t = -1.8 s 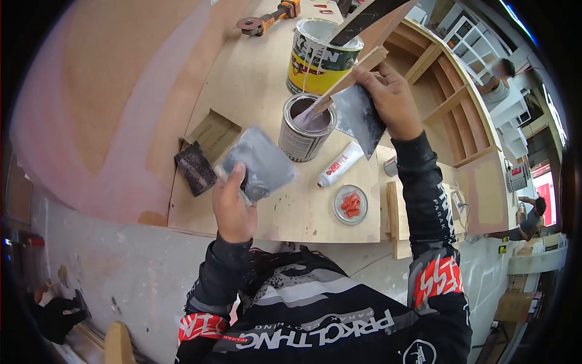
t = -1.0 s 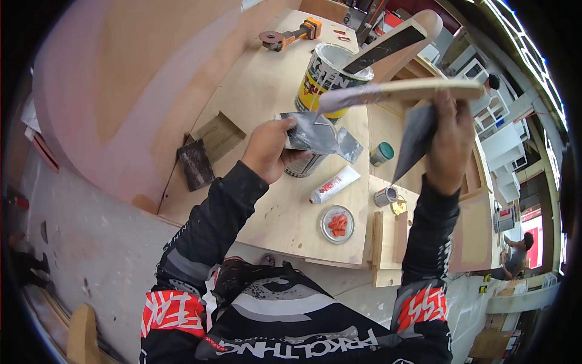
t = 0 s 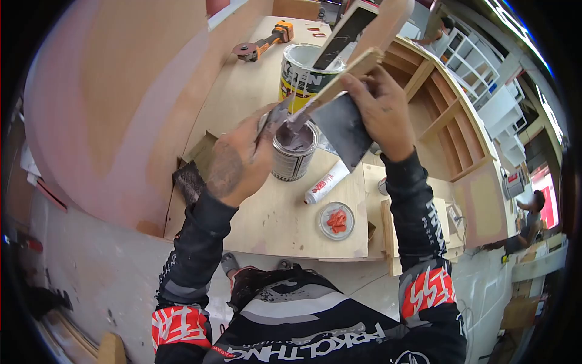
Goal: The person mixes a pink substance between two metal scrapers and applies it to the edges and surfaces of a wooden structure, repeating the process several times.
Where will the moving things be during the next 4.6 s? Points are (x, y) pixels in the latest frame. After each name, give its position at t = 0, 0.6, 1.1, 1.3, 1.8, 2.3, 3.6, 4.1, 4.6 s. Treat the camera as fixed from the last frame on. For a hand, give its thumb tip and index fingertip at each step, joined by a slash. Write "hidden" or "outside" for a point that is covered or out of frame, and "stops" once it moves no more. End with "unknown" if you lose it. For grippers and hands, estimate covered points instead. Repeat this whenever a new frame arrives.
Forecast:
square metal scraper: (275, 121) (247, 100) (291, 167) (320, 188) (273, 180) (309, 207) (300, 227) (285, 233) (158, 255)
square metal scraper: (344, 129) (354, 166) (315, 204) (334, 227) (373, 177) (348, 210) (365, 216) (321, 221) (242, 264)
wooden stirring stick: (335, 87) (319, 114) stops
left hand: (275, 125)/(274, 107) (226, 129)/(235, 123) (281, 188)/(277, 167) (301, 212)/(310, 199) (252, 189)/(263, 185) (289, 191)/(308, 189) (280, 211)/(296, 209) (272, 220)/(284, 216) (146, 265)/(146, 249)
right hand: (346, 80)/(349, 74) (369, 159)/(359, 153) (340, 192)/(322, 184) (346, 192)/(323, 184) (394, 195)/(390, 164) (354, 237)/(342, 223) (379, 234)/(362, 221) (339, 246)/(317, 235) (256, 283)/(245, 257)

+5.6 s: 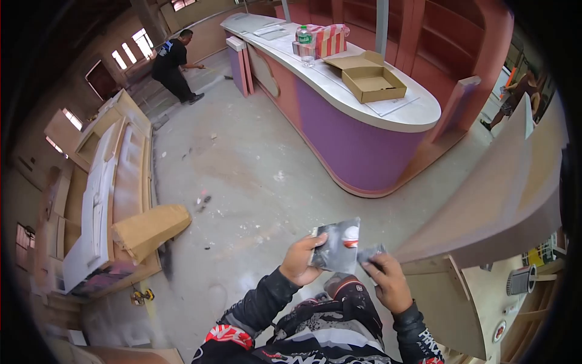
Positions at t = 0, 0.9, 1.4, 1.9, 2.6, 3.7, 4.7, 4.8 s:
square metal scraper: (336, 246) (353, 136) (373, 140) (359, 148) (349, 147) (349, 153) (336, 154) (339, 158)
square metal scraper: (372, 257) (371, 128) (385, 146) (367, 151) (352, 170) (348, 159) (339, 163) (326, 156)
left hand: (324, 235)/(336, 233) (349, 132)/(360, 138) (373, 130)/(379, 139) (364, 141)/(368, 151) (337, 141)/(346, 141) (353, 146)/(355, 155) (325, 151)/(339, 154) (346, 142)/(351, 155)
right hand: (378, 279)/(367, 267) (371, 153)/(367, 132) (368, 163)/(373, 141) (342, 161)/(356, 141) (353, 183)/(365, 167) (327, 170)/(338, 151) (325, 172)/(347, 169) (318, 156)/(335, 145)

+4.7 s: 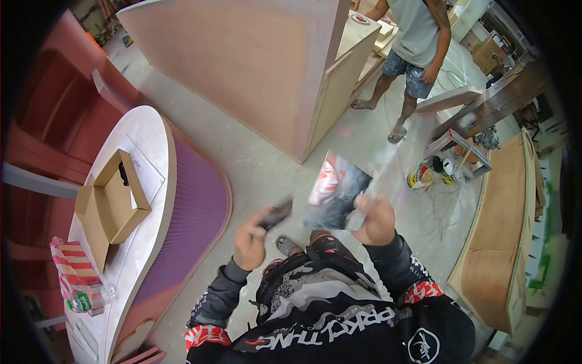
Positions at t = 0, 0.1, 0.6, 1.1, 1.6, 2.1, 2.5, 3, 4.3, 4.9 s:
square metal scraper: (276, 215) (271, 212) (237, 222) (257, 214) (228, 193) (267, 198) (261, 201) (263, 203) (265, 193) (258, 177)
square metal scraper: (336, 193) (332, 214) (293, 207) (278, 204) (303, 190) (331, 175) (288, 189) (301, 223) (298, 188) (312, 190)
left hand: (276, 231)/(276, 211) (246, 208)/(258, 198) (224, 220)/(232, 212) (241, 209)/(251, 204) (217, 208)/(224, 188) (266, 215)/(263, 193) (244, 196)/(256, 190) (266, 235)/(266, 213) (252, 190)/(262, 183) (240, 174)/(252, 163)
right hand: (359, 205)/(346, 178) (328, 227)/(311, 207) (312, 229)/(290, 216) (298, 228)/(270, 221) (318, 187)/(307, 176) (363, 172)/(340, 156) (309, 207)/(283, 199) (299, 197)/(280, 192) (315, 215)/(287, 204) (327, 202)/(314, 186)

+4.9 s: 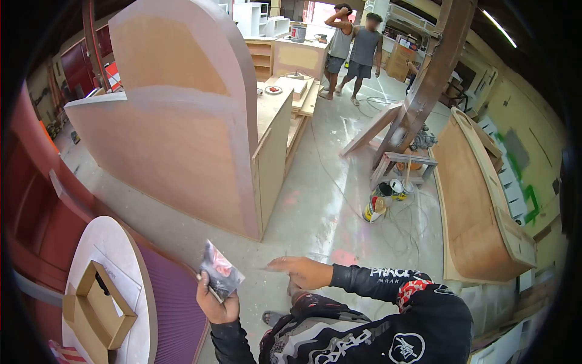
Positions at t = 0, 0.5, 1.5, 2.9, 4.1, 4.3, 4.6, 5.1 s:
square metal scraper: (220, 271) (235, 263) (222, 259) (239, 276) (243, 286) (227, 288) (210, 288) (247, 279)
square metal scraper: (268, 268) (272, 275) (268, 259) (263, 256) (262, 255) (238, 282) (257, 275) (286, 271)
left hand: (204, 273)/(211, 261) (215, 267)/(217, 259) (207, 269)/(209, 260) (227, 270)/(234, 265) (218, 280)/(233, 276) (212, 281)/(223, 275) (195, 290)/(203, 279) (258, 303)/(262, 292)
right hand: (284, 273)/(269, 265) (277, 259)/(267, 257) (275, 256)/(269, 250) (284, 273)/(260, 273) (272, 265)/(265, 252) (264, 293)/(245, 297) (275, 280)/(255, 280) (296, 252)/(275, 256)

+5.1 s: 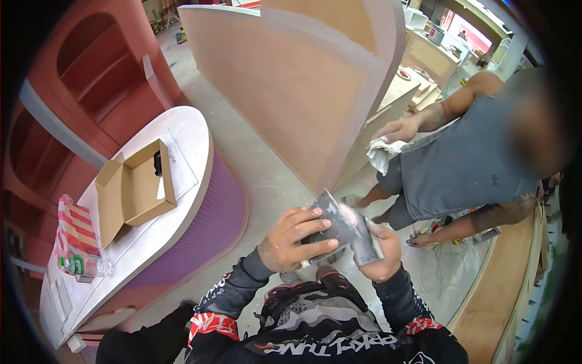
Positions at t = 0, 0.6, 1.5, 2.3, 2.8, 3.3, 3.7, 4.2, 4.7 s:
square metal scraper: (325, 221) (301, 221) (318, 224) (349, 220) (334, 202) (361, 155) (386, 165) (352, 153) (285, 130)
square metal scraper: (359, 235) (331, 226) (349, 218) (365, 241) (364, 204) (397, 199) (402, 178) (379, 181) (331, 137)
left hand: (318, 249)/(333, 241) (291, 214)/(304, 208) (306, 215)/(318, 212) (335, 250)/(350, 235) (331, 198)/(344, 197) (354, 145)/(360, 142) (377, 156)/(382, 154) (343, 146)/(346, 145) (271, 126)/(277, 124)
right hand: (378, 223)/(358, 215) (346, 250)/(326, 241) (358, 244)/(342, 231) (374, 220)/(359, 217) (373, 233)/(368, 218) (400, 212)/(397, 195) (405, 184)/(402, 172) (383, 185)/(378, 175) (338, 146)/(330, 132)

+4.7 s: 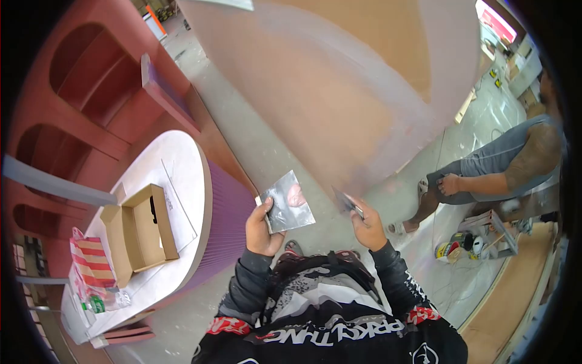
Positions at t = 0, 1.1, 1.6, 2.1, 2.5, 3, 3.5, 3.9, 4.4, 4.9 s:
square metal scraper: (287, 203) (234, 189) (276, 225) (279, 223) (292, 222) (333, 240) (325, 221) (329, 223) (325, 218) (328, 214)
square metal scraper: (348, 203) (301, 210) (314, 225) (300, 237) (350, 245) (352, 253) (374, 216) (337, 201) (350, 197) (363, 181)
left hand: (268, 200)/(277, 192) (214, 190)/(226, 184) (266, 246)/(276, 239) (271, 214)/(284, 214) (280, 212)/(289, 211) (329, 226)/(334, 231) (319, 216)/(325, 215) (324, 219)/(329, 217) (320, 213)/(324, 211) (323, 209)/(327, 208)
right hand: (356, 215)/(348, 197) (308, 219)/(291, 203) (332, 220)/(309, 206) (303, 260)/(289, 246) (359, 260)/(348, 240) (365, 272)/(348, 262) (369, 229)/(382, 222) (347, 214)/(336, 203) (352, 202)/(351, 194) (368, 194)/(365, 180)

